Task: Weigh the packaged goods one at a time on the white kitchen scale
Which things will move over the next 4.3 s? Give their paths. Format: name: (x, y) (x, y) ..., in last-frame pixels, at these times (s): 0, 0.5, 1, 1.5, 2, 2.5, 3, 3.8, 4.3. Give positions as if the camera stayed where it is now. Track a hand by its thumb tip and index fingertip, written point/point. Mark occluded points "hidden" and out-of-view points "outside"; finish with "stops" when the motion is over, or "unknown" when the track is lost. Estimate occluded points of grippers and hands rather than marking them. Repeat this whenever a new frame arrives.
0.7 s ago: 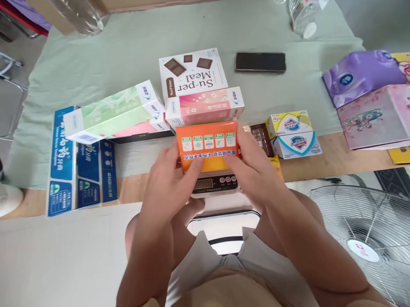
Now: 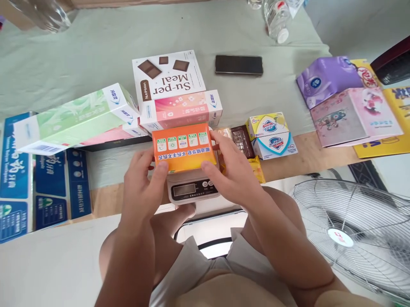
orange soap pack: (184, 148) (184, 149) (290, 101) (312, 89) (301, 81) (309, 81) (311, 80) hidden hidden
left hand: (164, 158)/(169, 146) (188, 165)/(177, 151) (301, 101)/(278, 97) (305, 70)/(299, 84) (297, 63)/(298, 71) (300, 60)/(300, 70) (307, 46)/(309, 53) outside outside
right hand: (200, 161)/(199, 132) (201, 168)/(202, 127) (282, 141)/(324, 84) (322, 110)/(320, 91) (303, 99)/(296, 96) (313, 99)/(304, 92) (320, 115)/(324, 98) (117, 218)/(70, 207) outside

